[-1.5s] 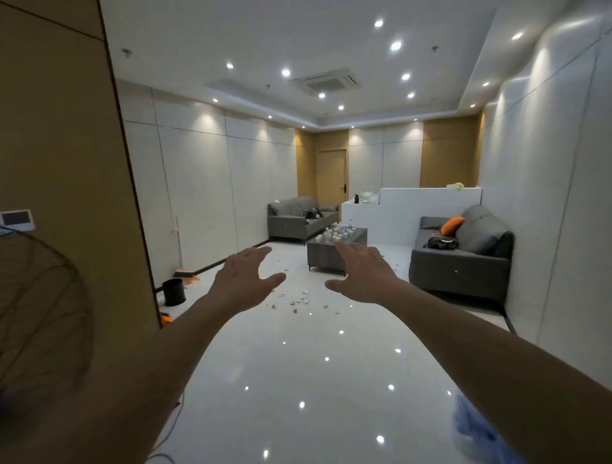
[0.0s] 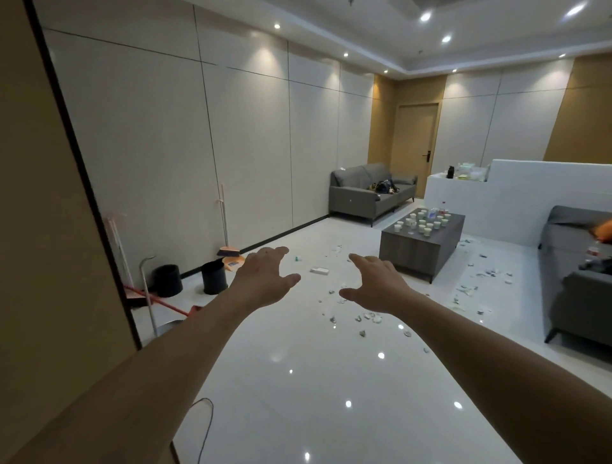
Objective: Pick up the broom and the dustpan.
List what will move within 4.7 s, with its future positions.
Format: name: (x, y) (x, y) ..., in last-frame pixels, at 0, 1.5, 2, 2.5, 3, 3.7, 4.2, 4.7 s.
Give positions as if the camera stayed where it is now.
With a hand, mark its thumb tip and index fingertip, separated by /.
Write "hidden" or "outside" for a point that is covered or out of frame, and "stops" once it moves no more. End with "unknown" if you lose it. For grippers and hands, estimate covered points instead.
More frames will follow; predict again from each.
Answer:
peach long-handled dustpan: (234, 262) (234, 262) (234, 262) (234, 262) (234, 262) (234, 262) (223, 205) (221, 207)
left hand: (298, 273)/(285, 247) (248, 199)/(244, 195) (251, 201)/(246, 197) (234, 198)/(231, 197) (222, 196)/(218, 195) (219, 194)/(216, 194) (221, 202)/(223, 200) (222, 203)/(222, 204)
right hand: (338, 289)/(351, 251) (266, 201)/(270, 193) (262, 203)/(264, 198) (245, 200)/(248, 197) (231, 198)/(233, 197) (226, 197)/(227, 198) (225, 201)/(223, 203) (221, 208)/(222, 206)

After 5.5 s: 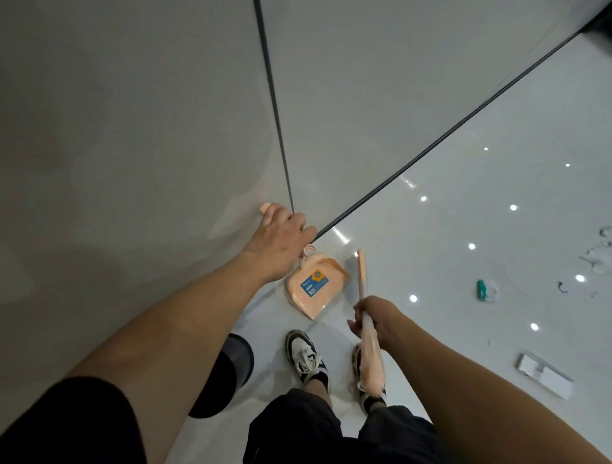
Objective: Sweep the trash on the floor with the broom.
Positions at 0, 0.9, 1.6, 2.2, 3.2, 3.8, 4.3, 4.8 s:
peach broom with white shaft: (365, 311) (463, 294) (522, 322) (555, 360) outside outside outside outside
small white cardboard box: (546, 375) (546, 375) (546, 375) (546, 375) outside outside stops
teal and clear wrapper: (486, 290) (486, 290) (486, 290) outside outside (590, 461) stops
left hand: (292, 244)/(301, 238) (509, 287)/(495, 253) outside outside outside outside outside outside
right hand: (356, 314)/(354, 308) (537, 333)/(533, 330) outside/(608, 373) outside outside outside outside outside

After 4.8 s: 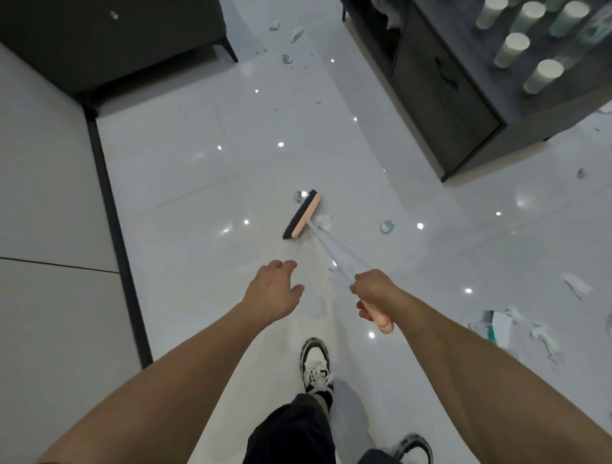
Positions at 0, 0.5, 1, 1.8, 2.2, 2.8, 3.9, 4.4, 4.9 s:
peach broom with white shaft: (337, 256) (449, 362) (449, 361) (352, 242) (442, 308) (607, 443) (487, 188) (340, 42) outside
crumpled white tissue: (323, 223) (368, 250) (421, 282) (421, 282) (421, 282) (466, 323) hidden hidden hidden
left hand: (300, 281)/(292, 260) (386, 356)/(370, 323) (398, 358)/(382, 322) (299, 266)/(295, 241) (398, 271)/(394, 249) (585, 379)/(576, 342) (448, 142)/(439, 121) (296, 20)/(290, 15) outside
right hand: (356, 287)/(349, 291) (483, 414)/(476, 415) (489, 418)/(473, 401) (375, 270)/(371, 271) (469, 347)/(463, 337) outside (512, 222)/(507, 221) (362, 64)/(365, 70) (327, 0)/(324, 10)

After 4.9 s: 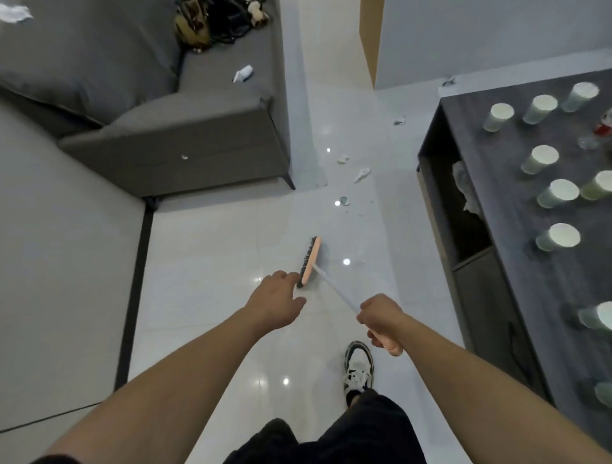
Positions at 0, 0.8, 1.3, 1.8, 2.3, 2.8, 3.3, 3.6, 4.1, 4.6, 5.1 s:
peach broom with white shaft: (340, 293) (380, 194) (313, 97) (325, 130) (340, 197) (320, 212) (273, 144) (278, 153) (297, 219) (321, 218) (313, 240)
left hand: (303, 295)/(298, 276) (339, 158)/(337, 144) (275, 101)/(277, 96) (294, 118)/(297, 113) (310, 165)/(318, 157) (311, 191)/(322, 182) (262, 138)/(273, 131) (247, 143)/(256, 138) (273, 181)/(287, 176) (289, 195)/(307, 189) (275, 183)/(290, 176)
right hand: (363, 318)/(359, 314) (398, 218)/(402, 221) (320, 116)/(322, 117) (330, 148)/(329, 151) (335, 224)/(330, 225) (305, 243)/(302, 237) (271, 169)/(268, 168) (275, 175)/(272, 179) (286, 244)/(285, 245) (299, 258)/(303, 255) (288, 268)/(289, 262)

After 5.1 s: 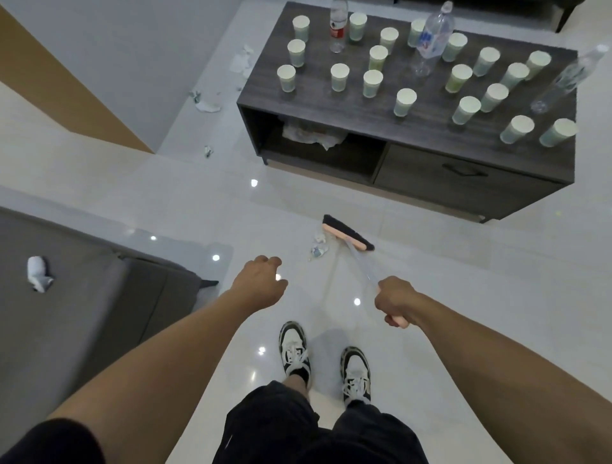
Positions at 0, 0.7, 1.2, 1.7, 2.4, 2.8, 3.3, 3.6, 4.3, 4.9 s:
peach broom with white shaft: (365, 266) (359, 309) (288, 294) (187, 241) (131, 116) (144, 64) outside outside outside outside
pile of crumpled paper scraps: (242, 62) (242, 62) (242, 62) (242, 62) (242, 62) (242, 62) (242, 62) (242, 62) outside outside
left hand: (284, 278)/(277, 259) (289, 304)/(278, 282) (227, 299)/(217, 279) (131, 259)/(126, 246) (92, 119)/(87, 117) (106, 65)/(105, 65) outside outside outside outside
right hand: (388, 304)/(378, 301) (403, 330)/(388, 315) (329, 315)/(324, 304) (219, 265)/(226, 258) (145, 121)/(148, 121) (160, 61)/(164, 64) (161, 3)/(160, 1) outside outside outside

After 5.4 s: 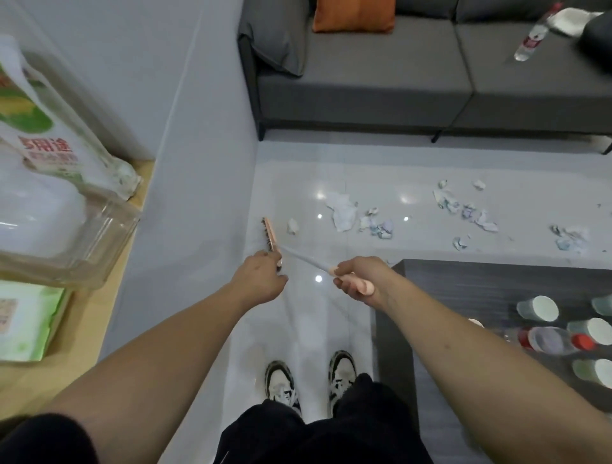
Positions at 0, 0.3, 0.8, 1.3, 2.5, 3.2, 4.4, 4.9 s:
peach broom with white shaft: (311, 262) (306, 244) (391, 188) (425, 147) (446, 84) (476, 67) (425, 100) (425, 76)
pile of crumpled paper scraps: (358, 218) (358, 218) (382, 188) (418, 160) (467, 100) (474, 74) (466, 86) (476, 67)
left hand: (284, 273)/(278, 255) (270, 250)/(272, 235) (335, 178)/(338, 167) (374, 126)/(381, 119) (429, 44)/(438, 49) (480, 45)/(491, 58) (443, 59)/(451, 80) (450, 48)/(459, 67)
right hand: (339, 275)/(336, 275) (328, 255)/(325, 256) (414, 199)/(411, 203) (435, 164)/(435, 164) (441, 98)/(442, 100) (463, 73)/(456, 74) (413, 101)/(411, 105) (416, 75)/(421, 74)

